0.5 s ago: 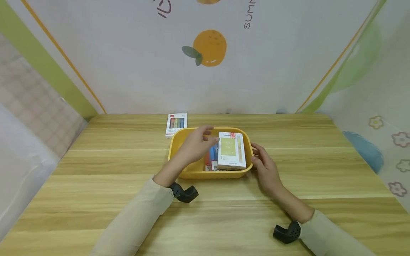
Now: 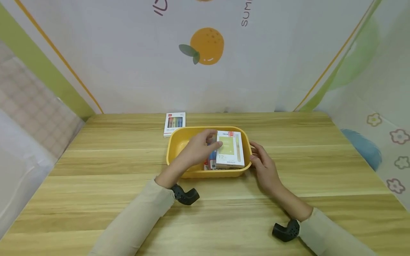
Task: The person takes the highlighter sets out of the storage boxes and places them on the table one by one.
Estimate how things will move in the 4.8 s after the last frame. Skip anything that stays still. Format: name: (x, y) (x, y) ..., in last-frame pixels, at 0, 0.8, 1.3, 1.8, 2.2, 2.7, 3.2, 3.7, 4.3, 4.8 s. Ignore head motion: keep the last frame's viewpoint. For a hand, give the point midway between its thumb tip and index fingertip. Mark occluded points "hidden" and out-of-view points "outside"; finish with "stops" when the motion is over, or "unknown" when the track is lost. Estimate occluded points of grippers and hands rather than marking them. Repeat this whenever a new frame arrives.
left hand: (217, 138) (221, 141) (226, 144) (227, 143) (226, 141) (225, 138) (224, 137) (225, 137) (221, 135) (225, 140)

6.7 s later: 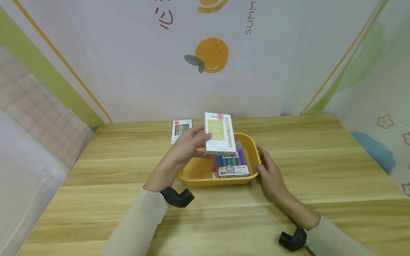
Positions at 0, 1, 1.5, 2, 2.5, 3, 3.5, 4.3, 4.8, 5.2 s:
white and yellow-green highlighter box: (220, 133) (205, 128) (196, 125) (188, 122) (181, 121) (181, 122) (180, 122) (176, 120) stops
left hand: (209, 131) (192, 125) (184, 123) (175, 121) (168, 120) (168, 122) (169, 125) (164, 120) stops

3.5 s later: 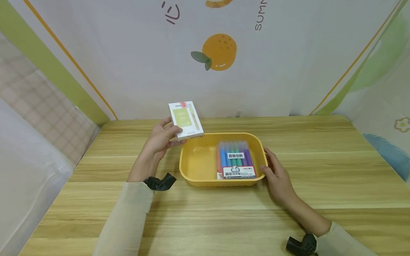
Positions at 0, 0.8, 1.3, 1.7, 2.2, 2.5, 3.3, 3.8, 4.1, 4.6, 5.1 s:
white and yellow-green highlighter box: (186, 120) (181, 119) (181, 120) (180, 120) (178, 121) (177, 122) (175, 123) (174, 123) (174, 125) (174, 127) (175, 128)
left hand: (174, 123) (169, 118) (170, 119) (168, 120) (166, 121) (165, 122) (163, 123) (161, 123) (161, 124) (163, 126) (163, 128)

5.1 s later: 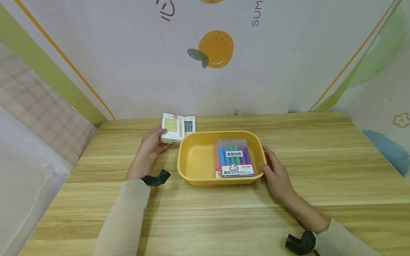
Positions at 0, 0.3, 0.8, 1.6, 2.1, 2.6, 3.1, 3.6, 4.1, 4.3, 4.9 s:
white and yellow-green highlighter box: (172, 127) (172, 128) (172, 129) (170, 130) (165, 129) (161, 128) (163, 127) stops
left hand: (160, 127) (160, 127) (160, 128) (157, 129) (152, 129) (149, 128) (150, 126) (153, 127) (154, 127) stops

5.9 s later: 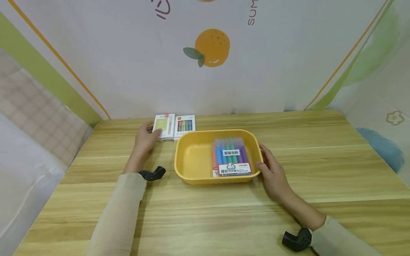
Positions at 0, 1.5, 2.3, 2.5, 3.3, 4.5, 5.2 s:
left hand: (152, 125) (179, 115) (197, 126) (201, 129) (211, 138) (217, 149) (222, 150)

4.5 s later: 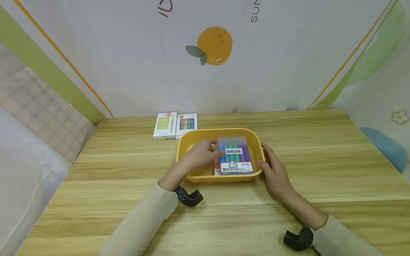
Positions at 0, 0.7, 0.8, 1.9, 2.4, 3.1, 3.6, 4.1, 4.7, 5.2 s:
clear pack of blue, green and purple highlighters: (234, 155) (235, 154) (235, 154) (235, 152) (236, 152) (237, 150) (233, 146) (228, 140) (221, 134) (215, 131)
left hand: (219, 147) (224, 149) (224, 147) (221, 146) (223, 148) (223, 145) (218, 140) (212, 134) (205, 128) (199, 125)

